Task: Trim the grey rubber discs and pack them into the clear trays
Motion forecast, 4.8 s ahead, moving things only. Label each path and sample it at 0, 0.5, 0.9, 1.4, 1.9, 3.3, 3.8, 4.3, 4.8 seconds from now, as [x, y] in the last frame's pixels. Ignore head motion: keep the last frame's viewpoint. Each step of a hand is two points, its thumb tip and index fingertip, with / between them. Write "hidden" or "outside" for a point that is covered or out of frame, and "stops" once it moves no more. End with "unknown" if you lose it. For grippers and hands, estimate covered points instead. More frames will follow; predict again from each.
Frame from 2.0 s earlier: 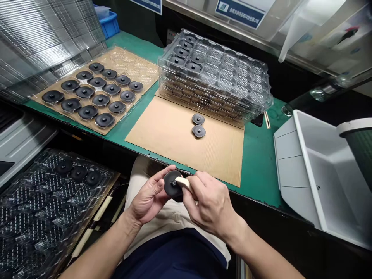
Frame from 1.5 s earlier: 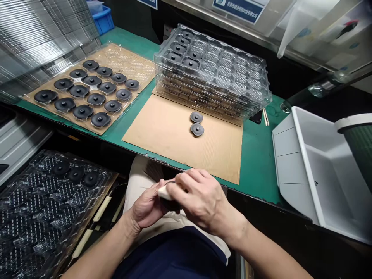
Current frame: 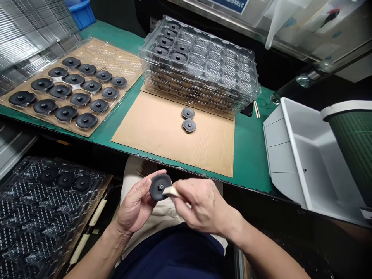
grey rubber disc: [160, 187] [163, 188] [167, 194] [167, 191] [161, 180] [165, 183] [165, 183] [174, 194] [182, 196]
cream trimming block: [171, 191] [177, 184] [177, 186] [170, 181] [173, 187] [171, 194] [179, 181] [172, 176] [216, 138]
left hand: [152, 177]/[161, 171] [156, 178]/[163, 171] [161, 182]/[170, 178] [159, 183]/[167, 175] [161, 192]/[155, 166] [163, 194]/[158, 170] [160, 190]/[156, 165] [166, 193]/[172, 170] [193, 199]/[189, 188]
right hand: [179, 194]/[183, 200] [182, 192]/[185, 199] [181, 191]/[184, 197] [177, 190]/[179, 193] [177, 190]/[185, 198] [174, 192]/[183, 201] [184, 185]/[190, 195] [183, 175]/[177, 174] [216, 141]/[215, 141]

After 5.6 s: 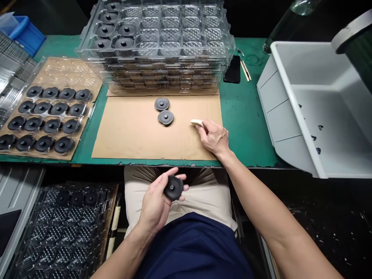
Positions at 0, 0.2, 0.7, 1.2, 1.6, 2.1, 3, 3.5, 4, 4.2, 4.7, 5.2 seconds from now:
grey rubber disc: [173, 188] [175, 179] [172, 184] [167, 200] [165, 201] [162, 198] [176, 183] [178, 183] stops
left hand: [169, 172]/[178, 170] [157, 169]/[174, 163] [159, 174]/[172, 168] [166, 184]/[166, 183] [160, 187]/[161, 182] [160, 184]/[160, 178] [177, 190]/[169, 167] [176, 190]/[169, 170] [177, 191]/[171, 173] [178, 193]/[171, 173] stops

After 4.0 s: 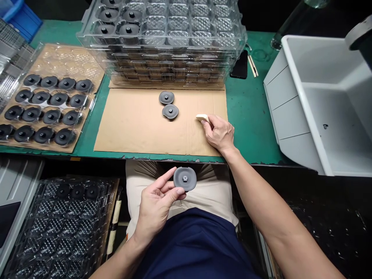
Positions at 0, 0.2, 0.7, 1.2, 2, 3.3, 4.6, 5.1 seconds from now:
grey rubber disc: [185, 179] [185, 179] [185, 180] [184, 180] [181, 185] [172, 180] hidden [51, 195]
left hand: [184, 186]/[175, 167] [184, 187]/[176, 168] [183, 187]/[176, 167] [184, 187]/[179, 168] [177, 183]/[178, 178] [167, 180]/[165, 176] unknown

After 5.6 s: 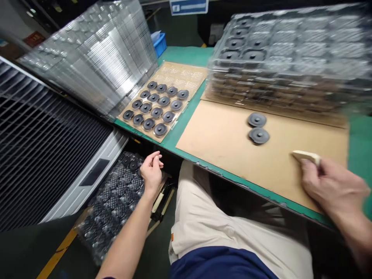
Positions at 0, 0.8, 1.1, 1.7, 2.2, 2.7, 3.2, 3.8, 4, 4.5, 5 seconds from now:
grey rubber disc: [259, 136] [264, 136] [282, 166] [278, 184] [257, 203] [254, 216] [257, 223] [253, 213] [262, 230] [257, 219] [257, 226]
cream trimming block: [307, 157] [306, 155] [320, 159] [303, 184] [313, 234] [324, 260] [325, 253] [308, 250] [307, 237] [307, 238] [292, 231]
left hand: [157, 155]/[159, 152] [270, 145]/[267, 129] [287, 179]/[292, 158] [296, 209]/[281, 169] [272, 223]/[254, 180] [258, 212]/[257, 194] [267, 214]/[269, 203] [260, 210]/[257, 192] [271, 222]/[273, 209] [263, 212]/[265, 198] [265, 210]/[275, 213]
right hand: [305, 162]/[310, 170] [306, 160]/[304, 167] [316, 163]/[308, 167] [309, 189]/[282, 180] [335, 246]/[306, 238] [341, 275]/outside [339, 270]/outside [323, 265]/[324, 278] [327, 262]/[314, 260] [325, 263]/[314, 265] [321, 258]/[299, 244]

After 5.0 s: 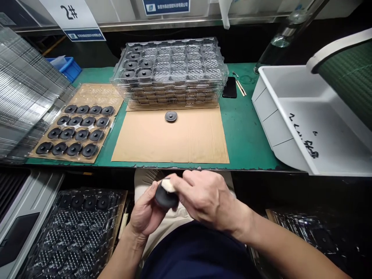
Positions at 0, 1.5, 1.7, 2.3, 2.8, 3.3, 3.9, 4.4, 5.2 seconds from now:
grey rubber disc: [166, 195] [161, 173] [159, 175] [162, 180] [164, 182] [163, 190] [163, 176] [159, 173] [173, 187]
cream trimming block: [169, 185] [169, 179] [173, 173] [176, 175] [176, 175] [172, 182] [172, 183] [172, 173] [200, 137]
left hand: [158, 180]/[170, 180] [153, 179]/[152, 162] [150, 179]/[151, 163] [152, 176]/[159, 166] [154, 175]/[162, 168] [156, 177]/[168, 176] [161, 184]/[156, 164] [158, 183]/[148, 164] [177, 180]/[179, 174]
right hand: [179, 192]/[177, 191] [174, 182]/[178, 191] [176, 180]/[180, 188] [180, 182]/[187, 189] [181, 182]/[189, 189] [177, 184]/[179, 186] [176, 182]/[185, 190] [177, 177]/[184, 184] [201, 139]/[204, 145]

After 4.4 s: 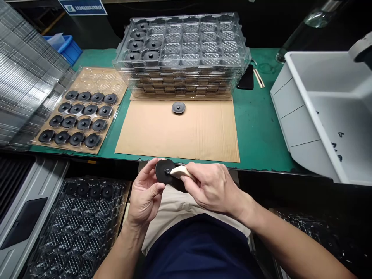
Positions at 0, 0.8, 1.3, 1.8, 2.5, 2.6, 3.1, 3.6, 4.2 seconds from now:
grey rubber disc: [167, 171] [181, 186] [187, 185] [187, 180] [188, 183] [187, 180] [179, 179] [177, 177] [154, 166]
cream trimming block: [181, 172] [209, 132] [207, 133] [208, 133] [208, 133] [208, 133] [208, 133] [208, 133] [208, 137]
left hand: [166, 182]/[155, 160] [185, 179]/[187, 172] [197, 183]/[194, 171] [197, 182]/[187, 160] [186, 174]/[185, 170] [183, 176]/[182, 171] [173, 193]/[186, 193] [172, 189]/[181, 186] [146, 164]/[147, 160]
right hand: [186, 176]/[194, 185] [211, 134]/[213, 141] [209, 136]/[211, 139] [209, 136]/[211, 138] [210, 136]/[212, 140] [210, 136]/[212, 140] [209, 136]/[212, 140] [209, 136]/[213, 141] [208, 140]/[215, 145]

